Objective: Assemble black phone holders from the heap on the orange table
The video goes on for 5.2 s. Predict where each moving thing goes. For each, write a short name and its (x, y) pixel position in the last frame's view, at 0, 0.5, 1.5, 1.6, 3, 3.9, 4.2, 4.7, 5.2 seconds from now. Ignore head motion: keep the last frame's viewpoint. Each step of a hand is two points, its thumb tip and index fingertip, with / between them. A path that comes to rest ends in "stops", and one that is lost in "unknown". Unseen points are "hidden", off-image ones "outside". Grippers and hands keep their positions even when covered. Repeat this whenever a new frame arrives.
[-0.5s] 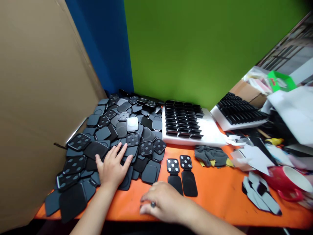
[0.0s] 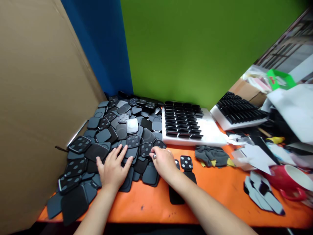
black hinged phone holder with dotted pad: hidden hidden hidden hidden (158, 150) (179, 130) (139, 202) (130, 182) (126, 149)
right hand: (152, 154)/(152, 154) (151, 172)/(150, 175) (137, 219)/(138, 216) outside (173, 147)/(171, 152) (194, 136)/(192, 138) (151, 189)/(149, 195) (146, 170)/(145, 178) (140, 143)/(139, 149)

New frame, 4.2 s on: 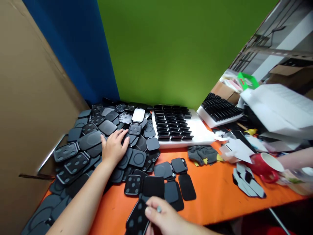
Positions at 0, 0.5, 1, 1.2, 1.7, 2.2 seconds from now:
black hinged phone holder with dotted pad: (137, 221) (124, 199) (117, 161) (118, 146) (109, 145) (108, 144)
left hand: (128, 137)/(129, 130) (127, 137)/(127, 130) (127, 108)/(126, 105) (123, 92)/(123, 90) (111, 90)/(113, 89) (82, 205)/(70, 191)
right hand: (149, 203)/(147, 209) (142, 182)/(141, 190) (133, 152)/(132, 159) (131, 138)/(129, 144) (126, 135)/(125, 140) (125, 136)/(125, 138)

